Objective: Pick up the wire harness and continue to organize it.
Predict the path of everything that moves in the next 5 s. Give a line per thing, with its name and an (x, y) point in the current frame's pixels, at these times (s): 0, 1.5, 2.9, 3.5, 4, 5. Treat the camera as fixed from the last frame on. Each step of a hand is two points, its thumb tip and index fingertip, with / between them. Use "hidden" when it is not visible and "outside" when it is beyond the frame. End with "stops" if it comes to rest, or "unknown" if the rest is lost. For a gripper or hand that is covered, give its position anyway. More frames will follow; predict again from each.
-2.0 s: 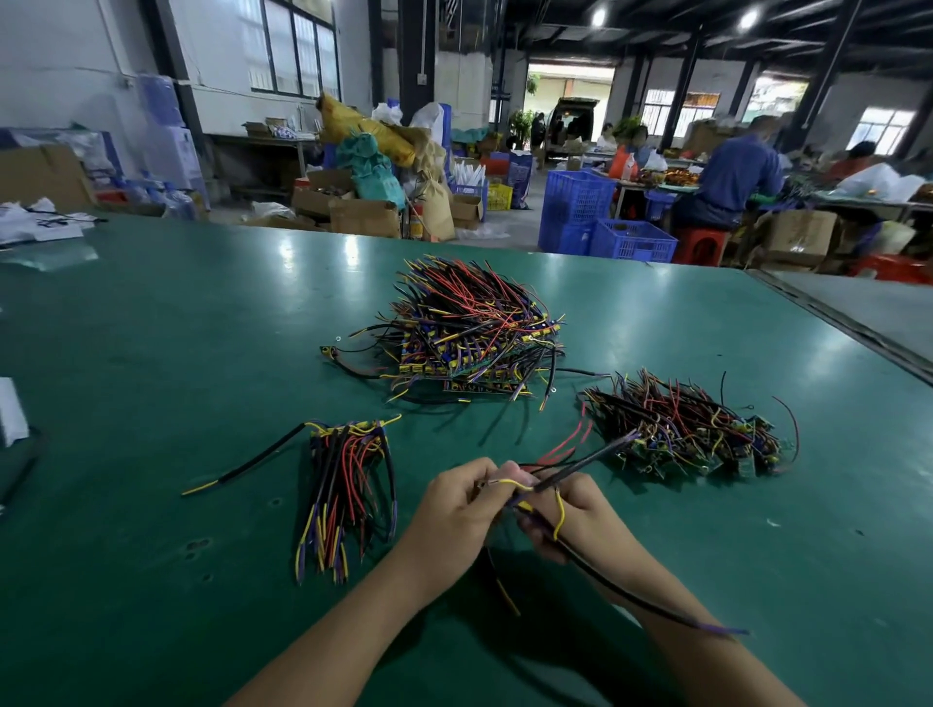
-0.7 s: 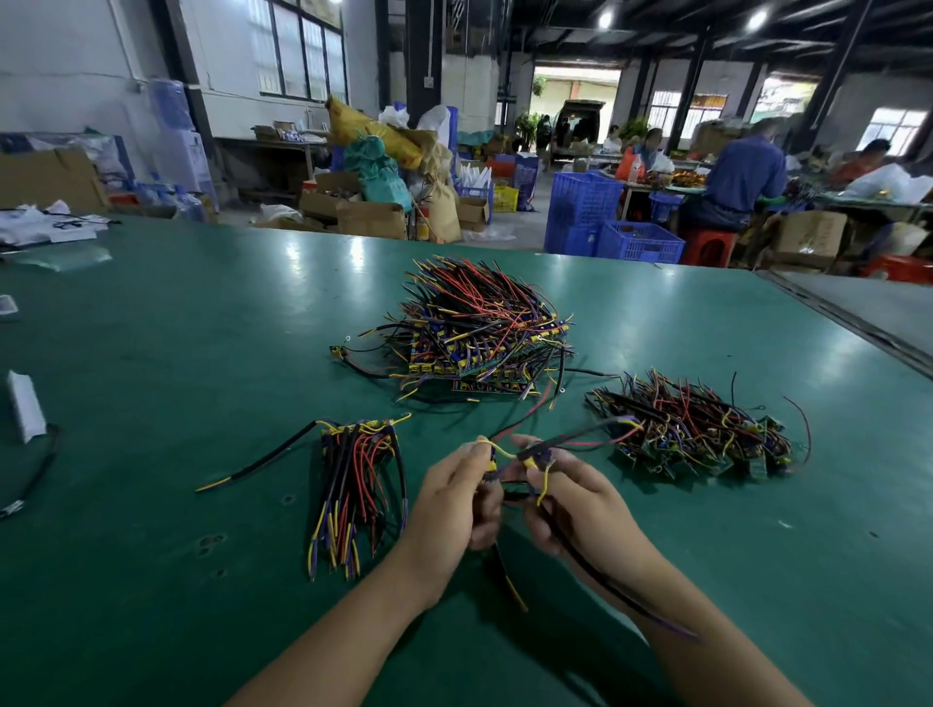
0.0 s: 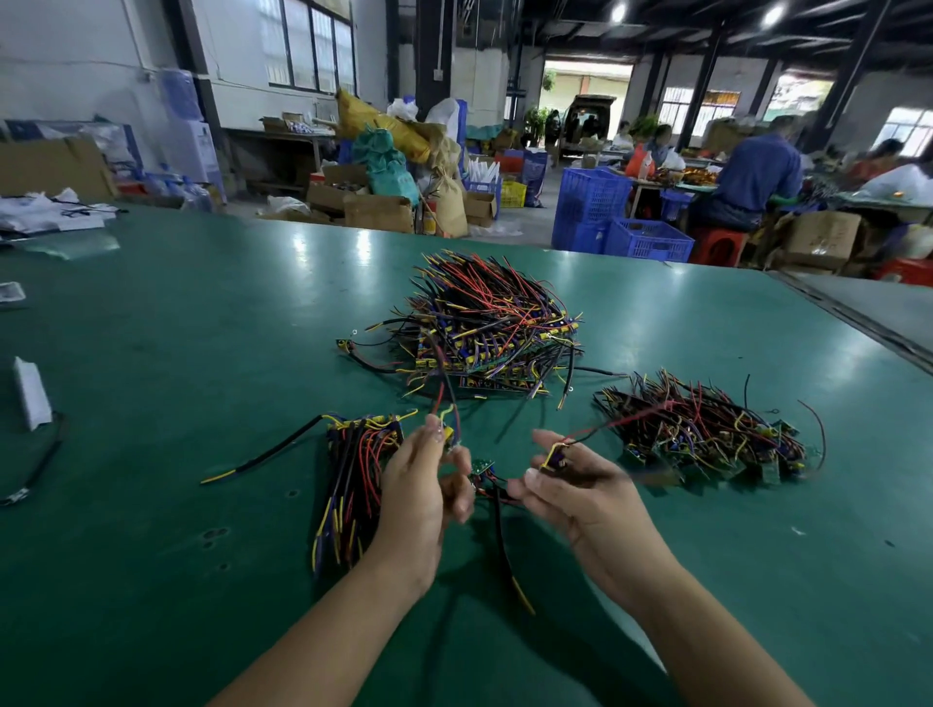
small wire harness bunch with circuit boards: (557, 458) (514, 483) (506, 477) (512, 498) (514, 485) (481, 452)
left hand: (439, 419)/(451, 442) (523, 469)/(545, 478) (489, 450)/(516, 453) (462, 438)/(483, 462) (532, 511)/(498, 472) (448, 411)/(469, 418)
right hand: (530, 481)/(527, 440) (486, 508)/(498, 525) (500, 500)/(490, 508) (531, 487)/(521, 485) (523, 477)/(506, 489) (495, 468)/(493, 479)

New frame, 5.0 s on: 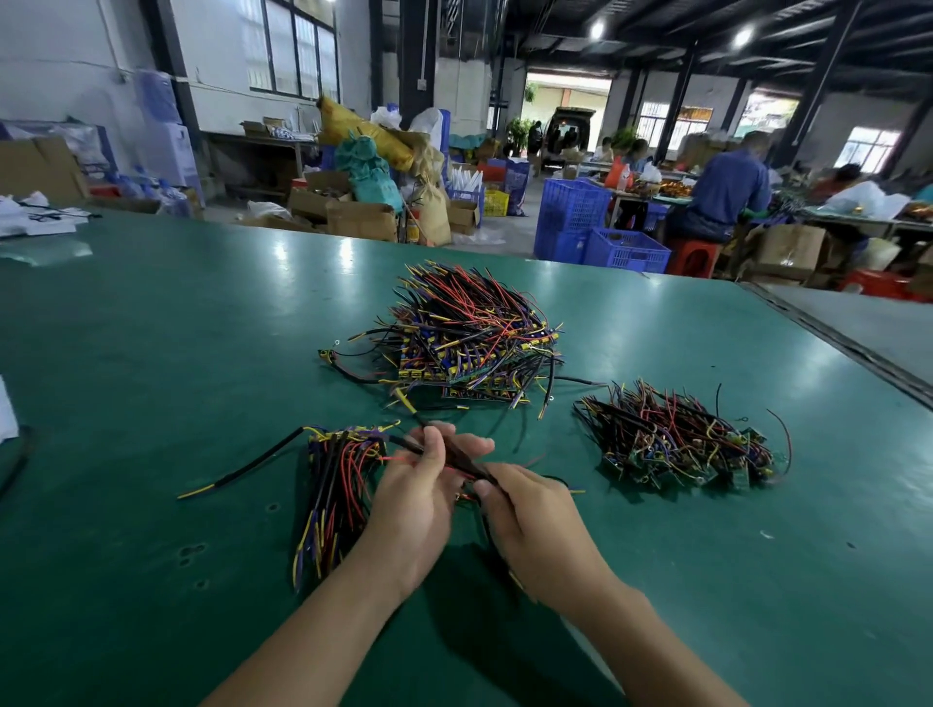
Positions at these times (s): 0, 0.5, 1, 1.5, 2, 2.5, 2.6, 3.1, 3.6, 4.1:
small wire harness bunch with circuit boards: (464, 464) (663, 389) (634, 411) hidden hidden hidden hidden hidden hidden hidden
small wire harness bunch with circuit boards: (478, 503) (488, 494) (482, 474) (499, 463) (503, 469) (505, 467) (505, 468) (506, 474) (507, 476) (509, 483)
left hand: (431, 424)/(452, 430) (476, 494)/(472, 443) (463, 472)/(462, 458) (480, 457)/(502, 451) (490, 468)/(505, 489) (497, 493)/(497, 475) (495, 490)/(494, 478) (489, 488)/(468, 482) (521, 498)/(496, 484) (489, 478)/(490, 474)
right hand: (478, 480)/(476, 490) (704, 412)/(680, 357) (627, 404)/(621, 397) (504, 483)/(492, 501) (506, 486)/(510, 487) (515, 482)/(512, 478) (509, 478)/(508, 478) (513, 495)/(499, 472) (504, 509)/(503, 498) (531, 481)/(543, 476)

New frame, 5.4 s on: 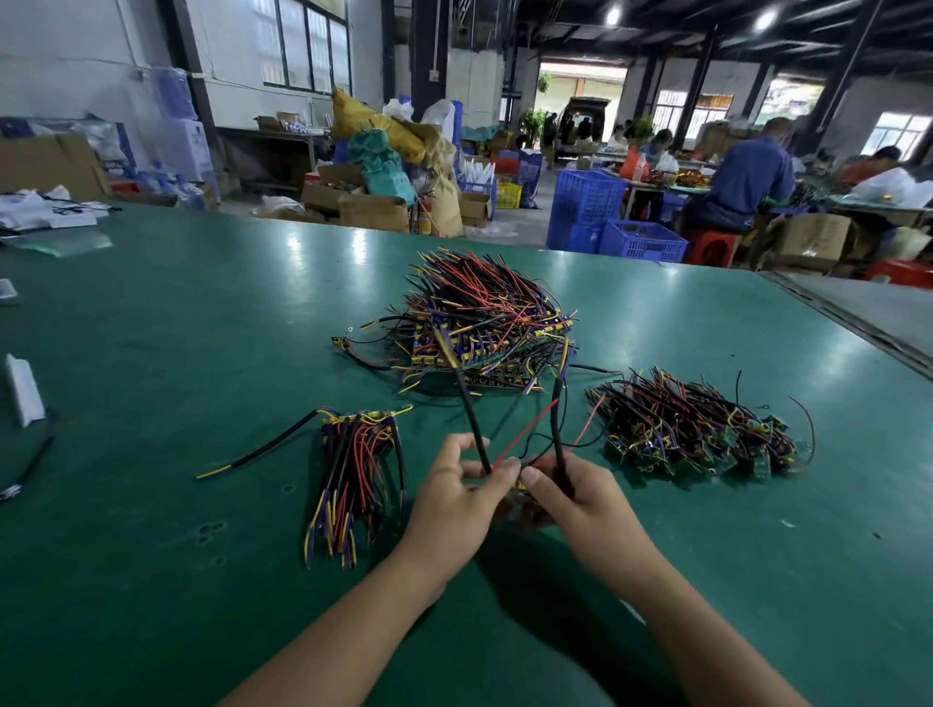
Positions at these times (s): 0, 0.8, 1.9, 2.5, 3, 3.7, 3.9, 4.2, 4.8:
small wire harness bunch with circuit boards: (520, 469) (514, 463) (513, 466) (492, 465) (507, 473) (494, 472) (493, 482) (499, 478) (491, 488)
left hand: (517, 456)/(494, 444) (507, 471)/(504, 466) (501, 460)/(516, 456) (500, 456)/(505, 451) (508, 443)/(517, 481) (551, 480)/(535, 465) (499, 439)/(520, 476) (512, 450)/(531, 456) (518, 449)/(510, 467)
right hand: (522, 470)/(520, 486) (509, 478)/(512, 474) (525, 474)/(510, 470) (561, 462)/(548, 444) (507, 485)/(504, 451) (505, 517)/(480, 455) (486, 523)/(483, 459) (523, 514)/(502, 478) (501, 457)/(475, 526)

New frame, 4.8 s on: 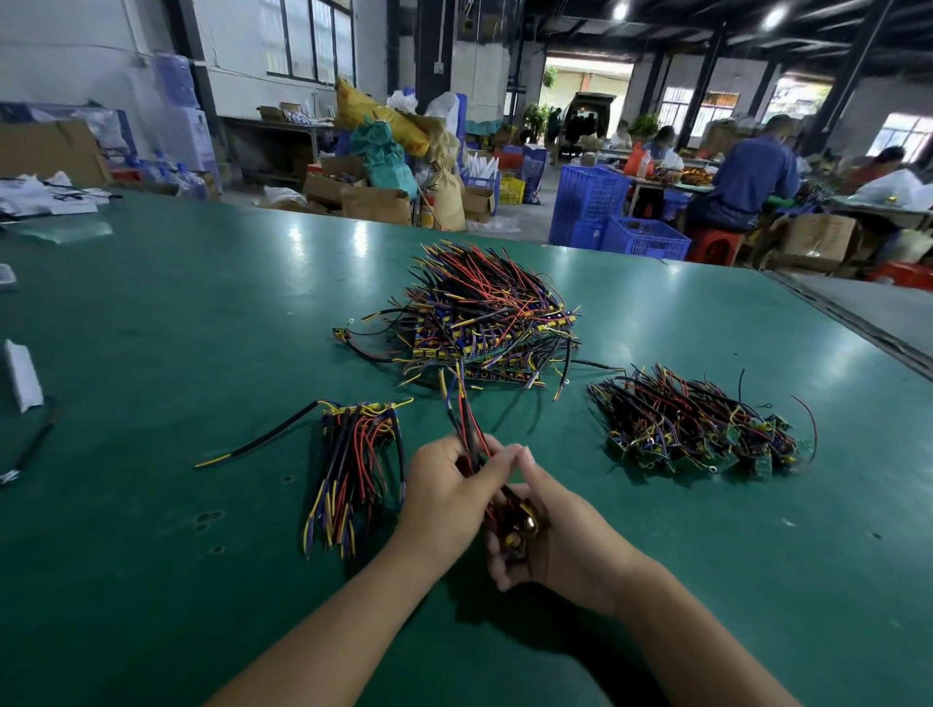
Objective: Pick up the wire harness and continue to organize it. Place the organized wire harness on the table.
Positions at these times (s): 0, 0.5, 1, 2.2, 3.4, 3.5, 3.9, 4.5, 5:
small wire harness bunch with circuit boards: (493, 481) (487, 478) (482, 467) (689, 416) stops
large wire harness bundle with yellow connectors: (354, 468) (354, 468) (354, 468) (354, 468) (422, 467) (441, 465) (480, 479) (514, 511) (516, 522)
left hand: (520, 443)/(512, 461) (500, 431)/(501, 435) (486, 427)/(483, 429) (479, 485)/(452, 492) (437, 442)/(426, 414) (450, 442)/(437, 407) (450, 421)/(475, 424) (486, 436)/(501, 440) (489, 454)/(510, 450)
right hand: (503, 451)/(475, 519) (492, 475)/(479, 502) (499, 474)/(473, 471) (560, 416)/(573, 444) (544, 438)/(526, 440) (559, 427)/(530, 430) (535, 459)/(518, 451) (546, 448)/(515, 449) (555, 470)/(534, 434)

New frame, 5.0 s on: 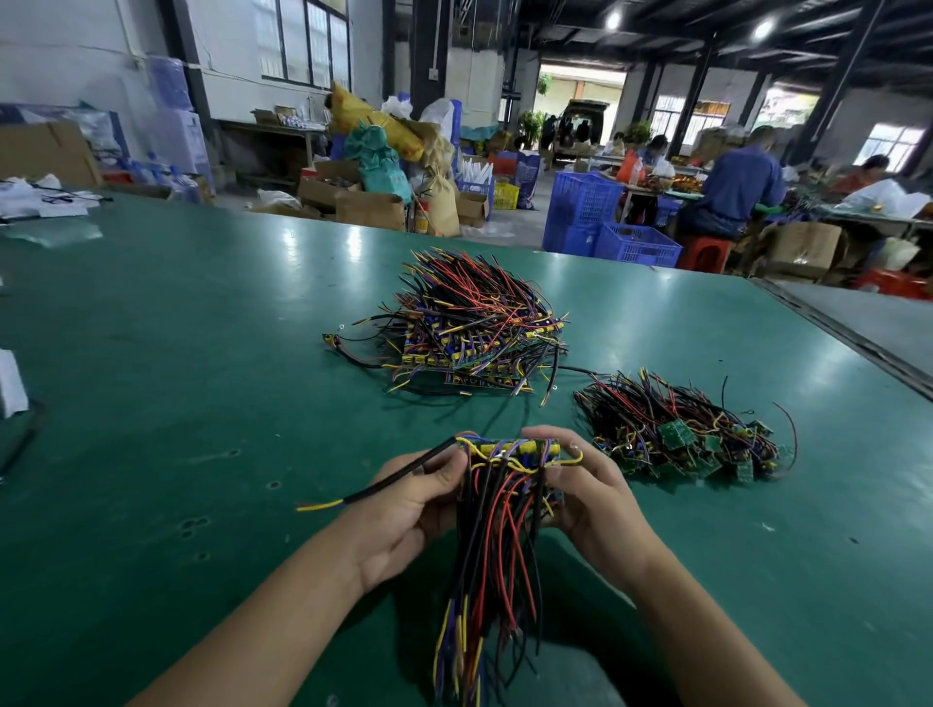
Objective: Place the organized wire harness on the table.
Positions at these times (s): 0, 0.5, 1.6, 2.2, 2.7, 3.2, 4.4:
large wire harness bundle with yellow connectors: (500, 528) (522, 549) (495, 555) (482, 558) (493, 546) (500, 550) (500, 547)
left hand: (474, 461)/(495, 457) (493, 525)/(506, 475) (494, 472)/(497, 481) (502, 470)/(493, 465) (513, 483)/(486, 455) (520, 517)/(508, 480) (492, 499)/(502, 470)
right hand: (539, 476)/(519, 441) (521, 471)/(512, 471) (488, 493)/(480, 489) (475, 509)/(467, 490) (504, 484)/(500, 469) (504, 484)/(510, 476) (507, 499)/(497, 473)

